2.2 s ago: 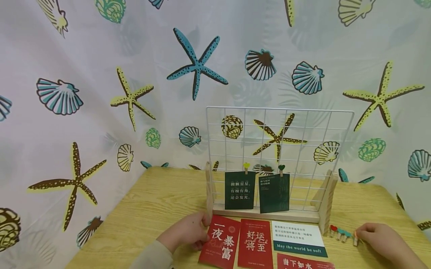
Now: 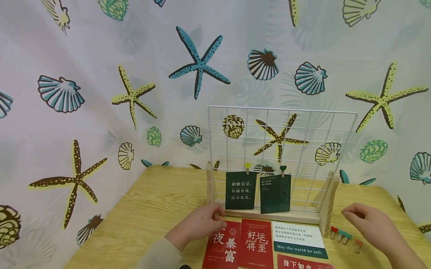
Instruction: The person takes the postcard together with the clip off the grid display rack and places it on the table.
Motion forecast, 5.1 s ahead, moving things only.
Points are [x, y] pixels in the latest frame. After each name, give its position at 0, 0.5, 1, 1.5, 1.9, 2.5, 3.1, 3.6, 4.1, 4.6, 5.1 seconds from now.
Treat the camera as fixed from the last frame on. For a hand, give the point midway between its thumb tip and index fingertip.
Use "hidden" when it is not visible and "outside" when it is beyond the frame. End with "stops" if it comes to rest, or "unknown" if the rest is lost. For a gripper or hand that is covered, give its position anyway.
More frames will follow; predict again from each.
left hand: [214, 212] [222, 207] [230, 201] [237, 197] [241, 193] [245, 190] stops
right hand: [317, 204] [308, 197] [298, 189] [289, 181] [282, 177] [274, 172] [267, 165] stops

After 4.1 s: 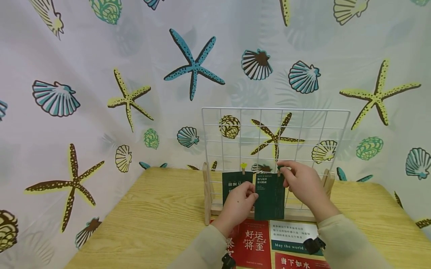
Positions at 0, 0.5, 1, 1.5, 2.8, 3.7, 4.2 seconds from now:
teal postcard with small corner text: [270, 197] [269, 197] [270, 199] [271, 202] [250, 209] [226, 212] [208, 211]
wooden clip with dark green heart: [279, 170] [280, 170] [280, 171] [282, 171] [294, 178] [308, 187] [321, 192]
left hand: [242, 187] [241, 187] [241, 188] [241, 190] [222, 195] [202, 197] [186, 196]
right hand: [261, 163] [262, 163] [263, 164] [265, 164] [275, 170] [288, 177] [299, 183]

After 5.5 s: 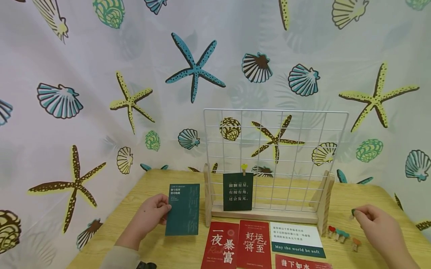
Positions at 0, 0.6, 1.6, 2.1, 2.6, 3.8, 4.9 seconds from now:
teal postcard with small corner text: [183, 209] [181, 218] [183, 223] [182, 225] [181, 228] stops
wooden clip with dark green heart: [353, 214] [362, 223] [366, 246] [363, 245] hidden [366, 248] [366, 248]
left hand: [164, 198] [167, 204] [167, 210] [167, 211] [167, 212] [173, 203] [187, 197]
right hand: [328, 202] [335, 213] [337, 230] [335, 230] unknown

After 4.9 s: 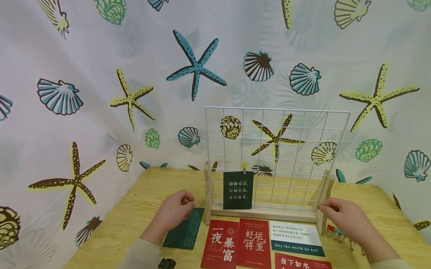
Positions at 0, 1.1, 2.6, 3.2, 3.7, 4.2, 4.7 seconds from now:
left hand: [187, 195] [205, 189] [216, 186] [215, 187] stops
right hand: [296, 199] [263, 184] [231, 163] stops

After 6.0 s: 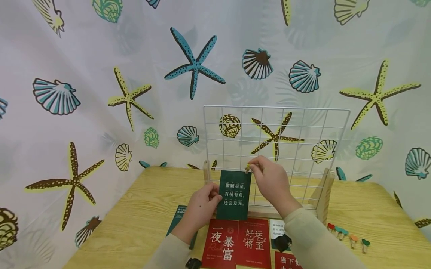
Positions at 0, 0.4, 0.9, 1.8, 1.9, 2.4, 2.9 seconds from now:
dark green postcard with three text lines: [234, 196] [230, 197] [222, 199] [207, 197] [205, 196] [192, 196] [180, 198]
wooden clip with yellow heart: [248, 168] [251, 169] [264, 173] [302, 186] [306, 188] [324, 196] [338, 203]
left hand: [210, 187] [207, 188] [199, 190] [185, 188] [183, 188] [172, 188] [160, 188]
right hand: [235, 162] [238, 162] [249, 166] [284, 177] [287, 178] [304, 183] [317, 190]

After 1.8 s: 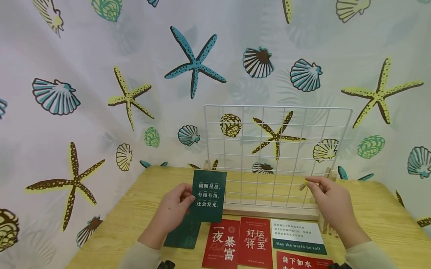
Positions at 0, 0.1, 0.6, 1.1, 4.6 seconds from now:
dark green postcard with three text lines: [207, 197] [206, 196] [193, 196] [181, 197] [152, 222]
wooden clip with yellow heart: [304, 185] [307, 187] [326, 196] [340, 203] [373, 248]
left hand: [186, 188] [184, 187] [173, 188] [161, 188] [141, 202]
right hand: [285, 176] [289, 177] [305, 183] [319, 190] [348, 232]

